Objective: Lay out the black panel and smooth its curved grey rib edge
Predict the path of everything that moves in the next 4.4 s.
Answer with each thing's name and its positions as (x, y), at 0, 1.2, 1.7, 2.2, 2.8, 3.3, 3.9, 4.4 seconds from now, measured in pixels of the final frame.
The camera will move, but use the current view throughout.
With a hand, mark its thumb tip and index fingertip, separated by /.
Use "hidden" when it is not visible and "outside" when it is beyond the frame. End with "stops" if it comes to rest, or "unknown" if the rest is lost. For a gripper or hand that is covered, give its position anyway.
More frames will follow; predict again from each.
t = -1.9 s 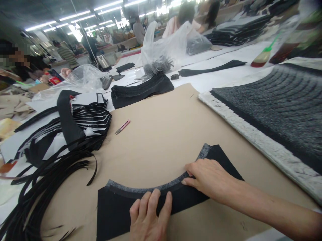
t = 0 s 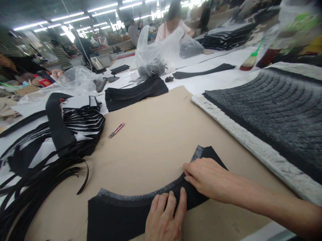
black fabric panel with curved grey rib edge: (165, 191) (164, 191) (164, 191) (168, 195) (171, 196) (170, 195) stops
left hand: (174, 207)/(183, 189) (174, 207)/(182, 190) (174, 205)/(182, 187) (189, 201)/(197, 184) (193, 194)/(197, 177) (194, 192)/(200, 176) (196, 189)/(197, 173) (196, 188)/(196, 173)
right hand: (189, 174)/(192, 179) (190, 173)/(191, 178) (188, 173)/(189, 172) (193, 175)/(196, 169) (207, 161)/(206, 161) (206, 159)/(202, 158) (207, 157)/(202, 155) (206, 156)/(202, 153)

